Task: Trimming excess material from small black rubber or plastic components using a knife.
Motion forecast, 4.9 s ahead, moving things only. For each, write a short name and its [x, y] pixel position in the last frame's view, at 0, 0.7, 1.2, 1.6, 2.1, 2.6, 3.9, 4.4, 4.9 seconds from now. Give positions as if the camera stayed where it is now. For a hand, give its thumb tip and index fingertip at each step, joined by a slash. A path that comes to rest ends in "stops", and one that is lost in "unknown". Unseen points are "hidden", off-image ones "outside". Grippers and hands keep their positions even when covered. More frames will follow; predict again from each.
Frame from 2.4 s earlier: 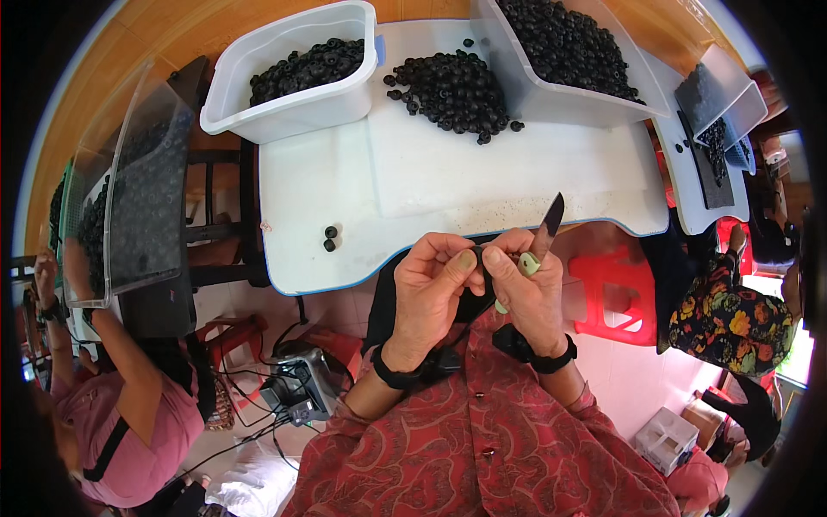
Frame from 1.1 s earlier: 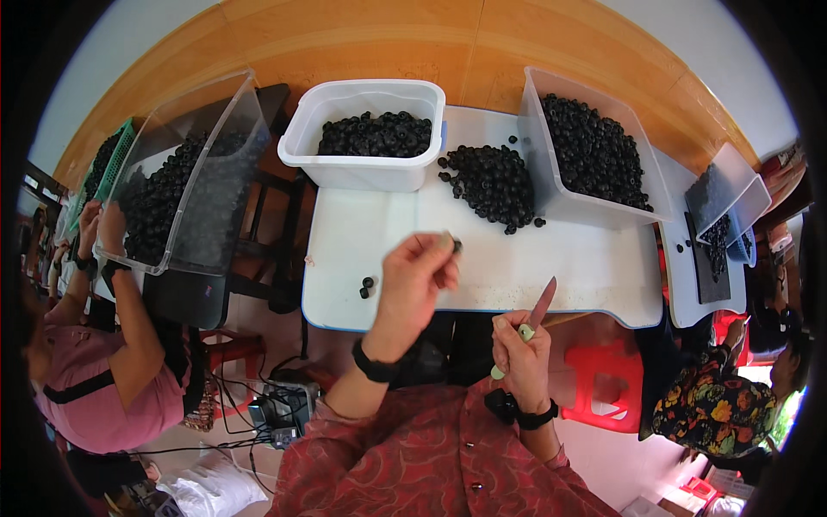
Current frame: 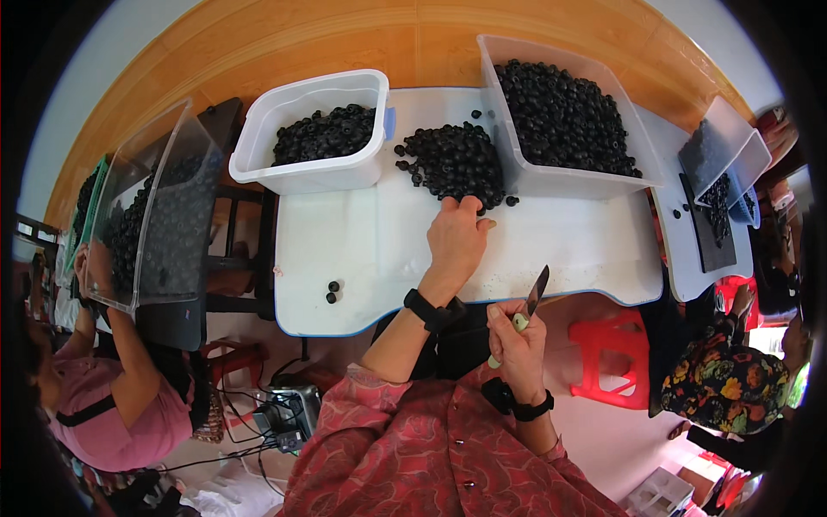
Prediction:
small knife with pale green handle: [525, 313] [523, 315] [532, 316] [532, 316] [530, 319] [530, 319] [474, 329] [475, 331] [472, 300]
small black rubber component: [479, 211] [480, 223] [483, 296] [487, 310] [483, 314] [482, 320] [474, 318] [475, 319] [474, 361]
left hand: [487, 221]/[476, 210] [479, 228]/[473, 221] [472, 294]/[481, 284] [479, 308]/[488, 299] [471, 311]/[482, 301] [474, 320]/[480, 305] [460, 322]/[470, 307] [460, 322]/[468, 309] [460, 350]/[460, 344]
right hand: [495, 309]/[495, 319] [491, 312]/[493, 319] [506, 302]/[498, 303] [503, 306]/[494, 312] [501, 313]/[491, 318] [500, 316]/[493, 321] [481, 333]/[481, 304] [481, 334]/[480, 304] [485, 325]/[483, 304]

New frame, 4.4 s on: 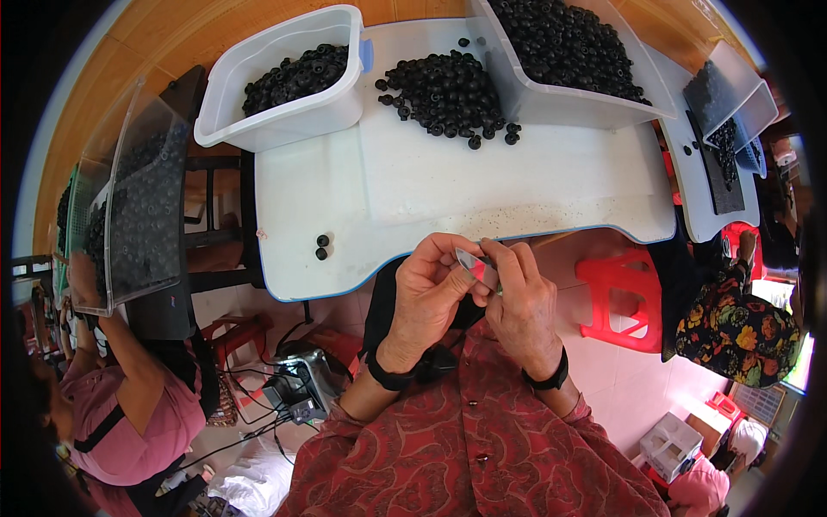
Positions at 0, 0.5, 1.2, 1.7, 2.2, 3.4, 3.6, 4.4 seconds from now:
small knife with pale green handle: [486, 274] [478, 240] [473, 277] [512, 265] [516, 278] [525, 255] [526, 257] [543, 249]
small black rubber component: [486, 261] [489, 310] [470, 264] [462, 282] [459, 259] [387, 139] hidden hidden
left hand: [469, 265]/[476, 250] [473, 298]/[472, 291] [453, 268]/[459, 254] [451, 281]/[456, 277] [449, 259]/[452, 256] [369, 133]/[378, 142] [288, 79]/[308, 82] outside
right hand: [493, 278]/[489, 244] [495, 267]/[491, 243] [483, 273]/[482, 243] [497, 258]/[499, 243] [470, 269]/[471, 255] [485, 248]/[490, 255] [489, 248]/[492, 257] [506, 241]/[507, 250]

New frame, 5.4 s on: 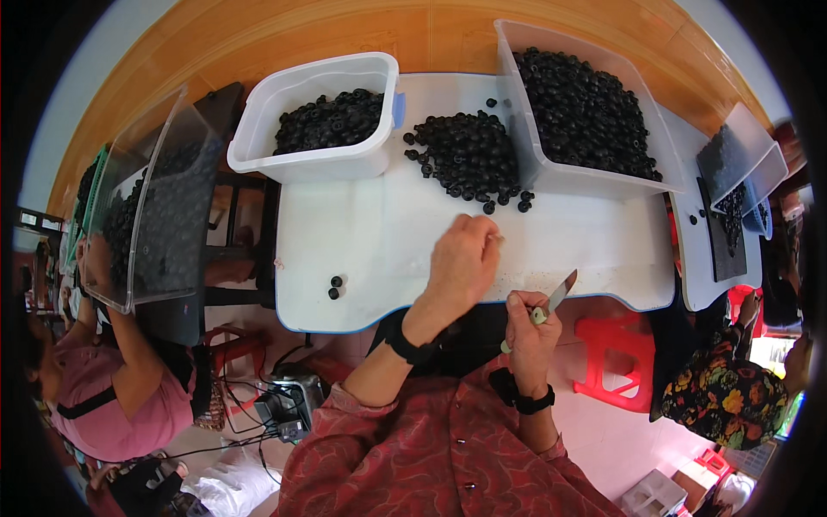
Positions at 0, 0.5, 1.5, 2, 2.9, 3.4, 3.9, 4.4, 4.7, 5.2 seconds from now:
small knife with pale green handle: [545, 309] [542, 309] [535, 314] [527, 319] [467, 323] [470, 323] [471, 330] [522, 317] [518, 320] [511, 325]
small black rubber component: [488, 208] [490, 236] [490, 300] [475, 307] [468, 312] [471, 314] [471, 321] [460, 319] stops
left hand: [494, 238]/[494, 234] [496, 217]/[491, 209] [479, 296]/[489, 286] [468, 309]/[478, 294] [452, 313]/[463, 301] [454, 315]/[466, 305] [454, 318]/[462, 314] [450, 311]/[459, 312] [452, 316]/[458, 312] [445, 312]/[454, 313]
right hand: [516, 298]/[513, 301] [513, 298]/[512, 303] [502, 304]/[499, 307] [496, 310]/[490, 318] [479, 328]/[477, 296] [476, 328]/[479, 296] [475, 324]/[478, 296] [489, 310]/[485, 312] [479, 315]/[477, 322] [483, 317]/[480, 307]

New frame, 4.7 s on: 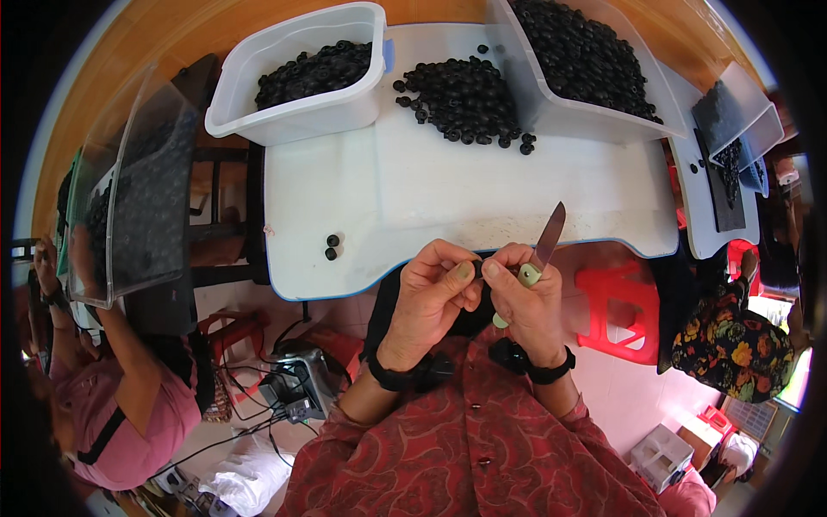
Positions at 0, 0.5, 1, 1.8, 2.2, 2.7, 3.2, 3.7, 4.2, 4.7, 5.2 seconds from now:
small knife with pale green handle: [535, 264] [526, 270] [476, 281] [476, 284] [476, 283] [481, 276] [511, 279] [487, 272] [505, 275] [528, 265] [542, 256]
small black rubber component: [477, 269] [473, 266] [474, 267] [474, 270] [474, 269] [473, 282] [469, 263] [459, 250] hidden hidden hidden
left hand: [464, 264]/[470, 259] [456, 260]/[466, 260] [454, 263]/[461, 259] [454, 267]/[464, 261] [456, 269]/[464, 262] [456, 272]/[460, 266] [456, 260]/[460, 260] [450, 246]/[450, 248] [300, 84]/[311, 80] [514, 152]/[512, 147] [531, 165]/[523, 151]
right hand: [493, 261]/[491, 269] [496, 264]/[491, 253] [490, 276]/[483, 245] [488, 279]/[481, 250] [488, 280]/[481, 250] [493, 277]/[486, 247] [480, 272]/[479, 257] [469, 267]/[477, 264] [484, 264]/[492, 263] [506, 252]/[512, 250] [519, 248]/[526, 251]

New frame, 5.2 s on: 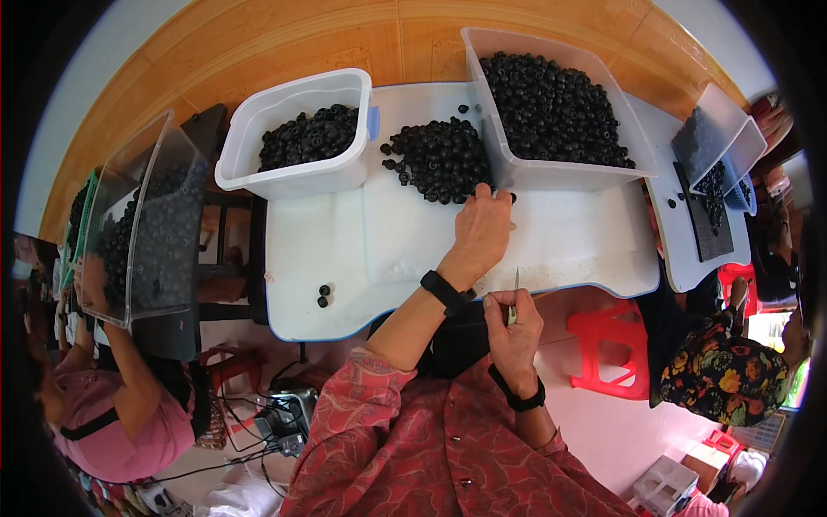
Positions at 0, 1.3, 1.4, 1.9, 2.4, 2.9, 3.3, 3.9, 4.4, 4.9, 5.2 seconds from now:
small knife with pale green handle: [513, 305] [519, 312] [519, 311] [511, 314] [466, 320] [464, 320] [464, 320] [469, 297] [457, 323] stops
small black rubber component: hidden [473, 303] [473, 304] [464, 306] [463, 306] [464, 307] [464, 307] [460, 336] [456, 311] stops
left hand: [507, 220]/[499, 206] [460, 295]/[466, 292] [460, 295]/[466, 293] [451, 297]/[465, 294] [446, 302]/[458, 294] [447, 310]/[458, 299] [447, 311]/[456, 302] [447, 325]/[455, 322] [438, 310]/[447, 306] [440, 315]/[448, 308] [440, 316]/[447, 312]
right hand: [492, 298]/[498, 301] [482, 307]/[483, 304] [482, 307]/[482, 305] [488, 306]/[486, 303] [473, 323]/[473, 300] [464, 323]/[473, 297] [461, 322]/[475, 295] [479, 315]/[483, 300] [469, 323]/[469, 300] stops

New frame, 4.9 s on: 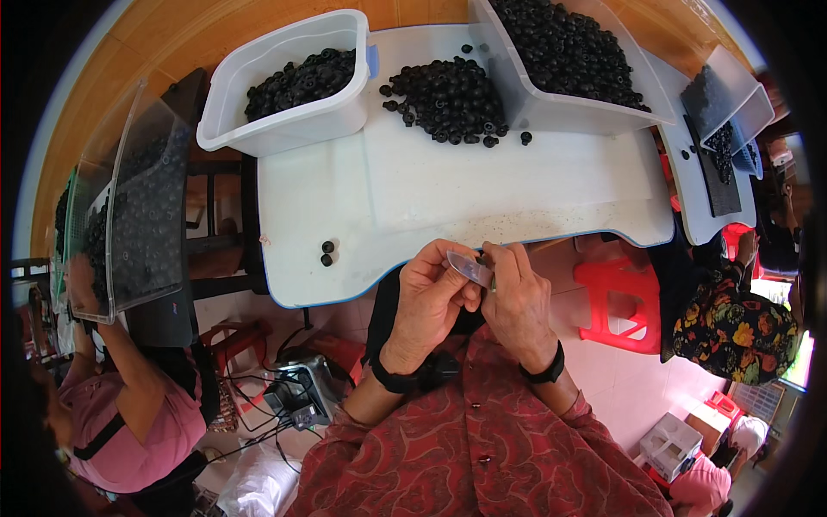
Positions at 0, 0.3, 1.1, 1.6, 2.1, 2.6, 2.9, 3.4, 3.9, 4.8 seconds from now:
small knife with pale green handle: [479, 274] [478, 277] [525, 259] [528, 258] [475, 279] [472, 280] [474, 282] [508, 262] [524, 266] [527, 267]
small black rubber component: [481, 261] [481, 263] [473, 262] [475, 265] [466, 260] [471, 265] [472, 267] [481, 285] [467, 269] [470, 270]
left hand: [462, 263]/[470, 256] [462, 265]/[470, 260] [461, 259]/[467, 250] [458, 264]/[465, 254] [451, 266]/[460, 248] [454, 272]/[464, 252] [455, 274]/[462, 259] [466, 286]/[474, 279] [455, 269]/[461, 261] [457, 272]/[462, 260]
right hand: [491, 272]/[490, 246] [491, 271]/[490, 247] [488, 261]/[484, 267] [489, 265]/[486, 263] [486, 279]/[482, 253] [486, 278]/[481, 250] [487, 278]/[483, 248] [496, 259]/[497, 244] [481, 267]/[478, 269] [484, 269]/[478, 263]

